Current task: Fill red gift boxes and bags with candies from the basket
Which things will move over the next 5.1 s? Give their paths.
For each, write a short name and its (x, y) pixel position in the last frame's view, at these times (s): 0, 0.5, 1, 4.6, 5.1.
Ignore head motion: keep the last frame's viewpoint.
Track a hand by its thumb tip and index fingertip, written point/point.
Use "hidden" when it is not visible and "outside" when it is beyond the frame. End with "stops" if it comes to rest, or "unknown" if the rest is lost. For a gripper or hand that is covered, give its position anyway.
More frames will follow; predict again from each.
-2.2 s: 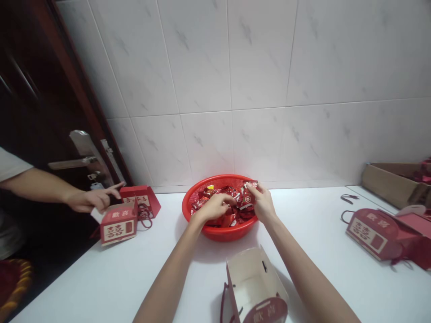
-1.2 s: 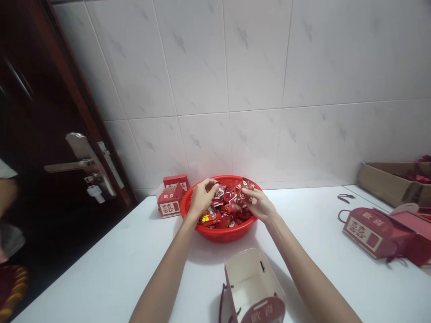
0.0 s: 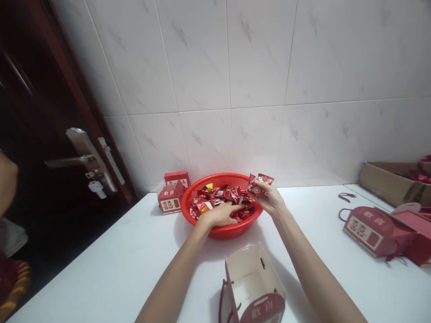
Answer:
red gift box with cord handles: (255, 287) (255, 287) (255, 287) (241, 276) (241, 276)
handful of red wrapped candies: (259, 186) (256, 188) (254, 189) (239, 271) (239, 277)
left hand: (236, 222)/(243, 211) (231, 223)/(237, 221) (234, 190)/(229, 193) (214, 275)/(234, 241) (219, 267)/(232, 242)
right hand: (252, 181)/(256, 179) (251, 186)/(256, 185) (248, 189)/(253, 187) (249, 253)/(236, 258) (260, 299)/(255, 291)

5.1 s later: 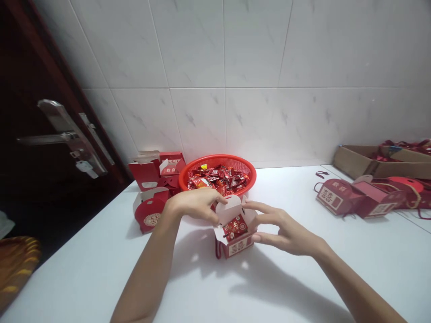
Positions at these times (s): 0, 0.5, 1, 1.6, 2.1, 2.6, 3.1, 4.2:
red gift box with cord handles: (234, 231) (234, 231) (234, 227) (233, 232) (235, 234) (239, 234) (246, 234) (254, 227)
left hand: (218, 224)/(227, 208) (219, 224)/(224, 216) (219, 220)/(228, 205) (229, 218)/(229, 208) (227, 222)/(235, 206) (236, 222)/(230, 225) (246, 225)/(243, 223) (252, 219)/(245, 202)
right hand: (251, 238)/(247, 236) (248, 237)/(246, 228) (248, 236)/(246, 204) (252, 232)/(245, 220) (249, 230)/(245, 220) (246, 226)/(247, 209) (254, 225)/(254, 210) (250, 237)/(254, 214)

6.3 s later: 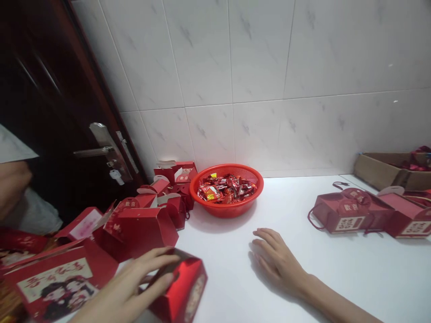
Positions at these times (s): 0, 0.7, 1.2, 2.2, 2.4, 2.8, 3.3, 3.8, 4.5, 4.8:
right hand: (260, 253)/(252, 245) (236, 225)/(232, 226) (242, 225)/(253, 225) (236, 183)/(236, 183) (238, 182)/(237, 181) (236, 184)/(235, 180) (243, 171)/(251, 174) (244, 169)/(244, 171) stops

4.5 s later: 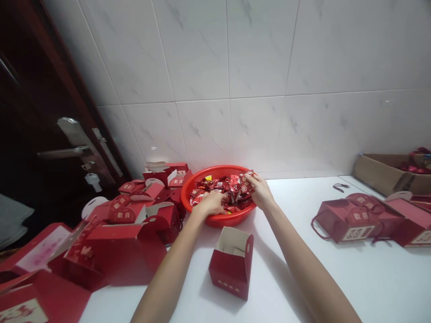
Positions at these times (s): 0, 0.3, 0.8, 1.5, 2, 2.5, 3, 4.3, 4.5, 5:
left hand: (223, 215)/(228, 205) (222, 213)/(229, 203) (219, 183)/(221, 181) (209, 179)/(210, 176) (231, 183)/(230, 180) (225, 181)/(224, 177) (214, 210)/(215, 200) (217, 215)/(220, 200) (217, 216)/(223, 204) (223, 188)/(223, 182)

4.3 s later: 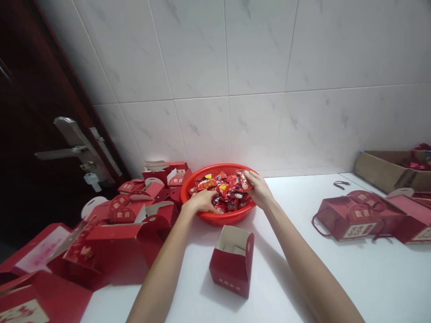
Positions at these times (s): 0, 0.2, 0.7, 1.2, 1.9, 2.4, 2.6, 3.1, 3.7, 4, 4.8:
left hand: (217, 214)/(220, 199) (217, 215)/(223, 203) (223, 187)/(223, 180) (226, 180)/(224, 181) (238, 189)/(235, 187) (235, 184)/(230, 177) (221, 184)/(219, 180) (219, 216)/(219, 206) (221, 217)/(224, 210) (222, 217)/(223, 210) (218, 215)/(221, 212)

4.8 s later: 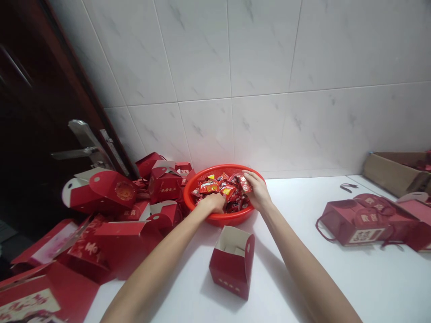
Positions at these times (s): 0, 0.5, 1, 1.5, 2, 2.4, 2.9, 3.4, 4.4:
handful of red wrapped candies: (245, 184) (246, 182) (246, 183) (247, 182) (246, 183) (242, 184) (236, 182) (231, 181) (231, 219)
left hand: (220, 215)/(223, 212) (223, 184)/(222, 186) (227, 179)/(228, 182) (229, 190)/(230, 190) (225, 175)/(222, 179) (239, 179)/(232, 175) (238, 179)/(230, 173) (227, 173)/(229, 169) (227, 251)/(222, 242)
right hand: (242, 173)/(243, 172) (244, 172)/(245, 171) (245, 171)/(247, 169) (245, 171)/(247, 170) (244, 171)/(247, 169) (243, 172)/(245, 169) (237, 178)/(240, 167) (234, 180)/(238, 169) (243, 229)/(226, 218)

